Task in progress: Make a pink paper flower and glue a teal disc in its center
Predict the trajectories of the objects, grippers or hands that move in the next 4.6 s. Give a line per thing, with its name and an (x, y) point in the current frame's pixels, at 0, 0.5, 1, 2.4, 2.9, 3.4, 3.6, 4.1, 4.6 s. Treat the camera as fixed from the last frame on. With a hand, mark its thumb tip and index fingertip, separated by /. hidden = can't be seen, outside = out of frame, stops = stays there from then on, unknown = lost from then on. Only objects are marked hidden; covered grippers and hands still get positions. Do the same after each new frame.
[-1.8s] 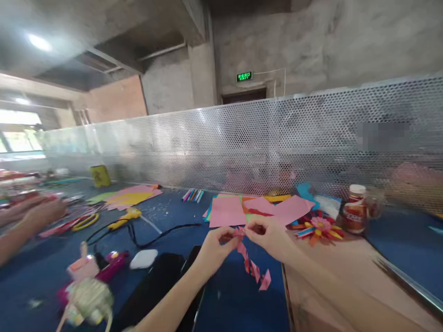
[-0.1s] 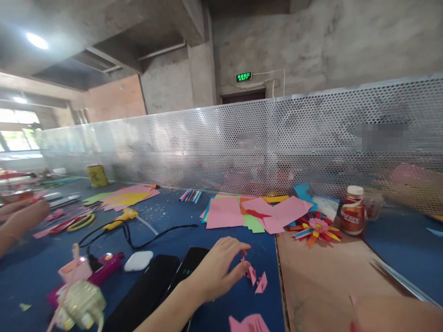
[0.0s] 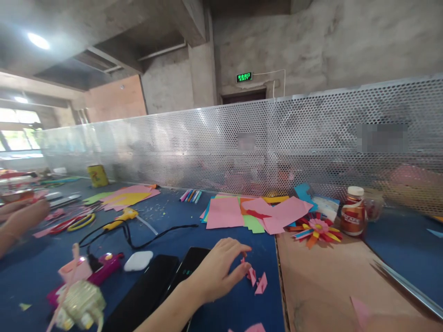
pink paper flower assembly: hidden hidden (248, 259) (240, 237) (246, 256) (229, 233) (225, 229) (225, 230) (221, 227)
folded pink paper petal: (244, 262) (244, 262) (244, 262) (244, 262) (244, 262) (244, 262) (245, 270) (244, 238) (243, 236)
left hand: (248, 265)/(255, 252) (249, 268)/(255, 267) (240, 263)/(233, 220) (241, 242)/(242, 236) (246, 254)/(246, 251) (225, 227)/(225, 232) (225, 227)/(223, 231) (223, 226)/(223, 225) (218, 224)/(220, 223)

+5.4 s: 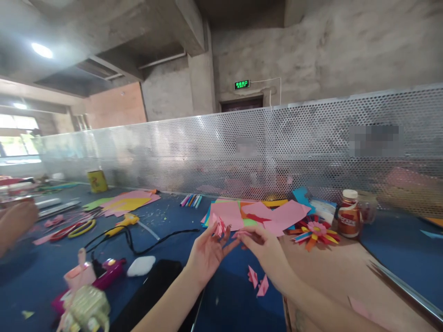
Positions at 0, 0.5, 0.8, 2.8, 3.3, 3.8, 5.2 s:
pink paper flower assembly: (221, 228) (152, 194) (99, 209) (129, 202) (175, 179) (195, 187) (222, 212)
folded pink paper petal: (242, 234) (236, 246) hidden hidden (212, 326) stops
yellow hot glue gun: (125, 222) (125, 222) (125, 222) (140, 203) (187, 178) (210, 184) (265, 207)
left hand: (217, 224)/(219, 223) (146, 197)/(147, 195) (98, 212)/(99, 210) (127, 201)/(131, 200) (175, 177)/(179, 177) (190, 183)/(193, 183) (222, 213)/(222, 211)
right hand: (240, 234)/(239, 232) (236, 245)/(236, 249) (232, 331)/outside (221, 318)/(211, 316) (180, 231)/(179, 227) (202, 187)/(195, 186) (265, 227)/(260, 219)

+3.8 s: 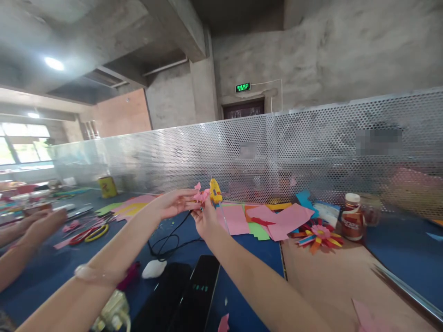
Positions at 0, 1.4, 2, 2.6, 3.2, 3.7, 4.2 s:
pink paper flower assembly: (201, 195) (227, 218) (232, 224) (234, 225) (235, 225) (233, 223) (226, 222)
yellow hot glue gun: (215, 192) (267, 214) (271, 214) (272, 215) (272, 216) (270, 216) (259, 227)
left hand: (197, 191)/(200, 191) (228, 219)/(227, 218) (231, 224)/(233, 225) (230, 223)/(232, 224) (228, 224)/(231, 221) (226, 223)/(228, 221) (224, 221)/(226, 221)
right hand: (207, 193)/(201, 193) (268, 233)/(263, 225) (270, 230)/(268, 223) (269, 229)/(268, 225) (268, 230)/(269, 228) (266, 229)/(268, 226) (264, 234)/(265, 235)

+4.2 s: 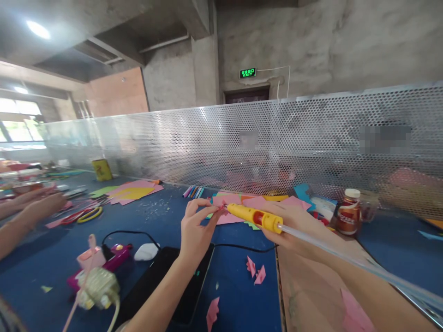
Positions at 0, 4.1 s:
pink paper flower assembly: (223, 210) (167, 201)
yellow hot glue gun: (258, 218) (148, 212)
left hand: (220, 210)/(222, 209) (163, 202)/(160, 205)
right hand: (262, 224)/(263, 225) (201, 248)/(190, 251)

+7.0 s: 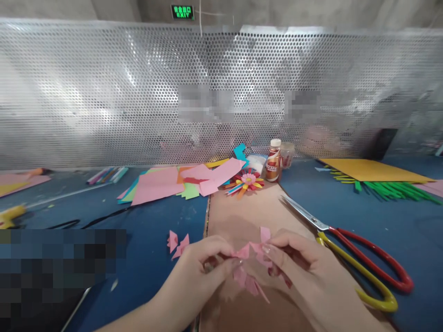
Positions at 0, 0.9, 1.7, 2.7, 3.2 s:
pink paper flower assembly: (249, 263) (252, 280) (249, 281) (248, 277) (246, 272)
left hand: (239, 259)/(241, 270) (246, 272)/(246, 283) (247, 275)/(247, 285) (245, 269)/(247, 278) (245, 267)/(248, 275)
right hand: (262, 247)/(261, 257) (259, 256)/(262, 278) (254, 262)/(258, 285) (253, 267)/(254, 289) (247, 261)/(246, 278)

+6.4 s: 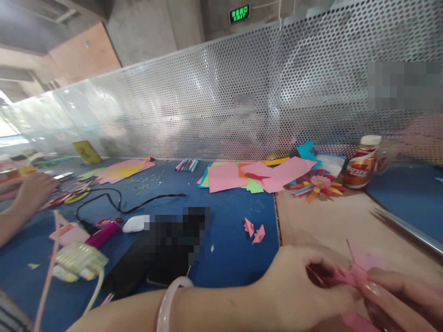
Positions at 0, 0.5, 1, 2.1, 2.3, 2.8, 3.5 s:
pink paper flower assembly: (352, 281) (363, 305) (362, 303) (362, 308) (362, 308) (366, 309) (384, 313)
left hand: (363, 299)/(352, 290) (354, 302)/(345, 294) (361, 294)/(355, 299) (352, 287)/(352, 319) (353, 288)/(356, 317) (353, 289)/(363, 305) (353, 301)/(384, 313)

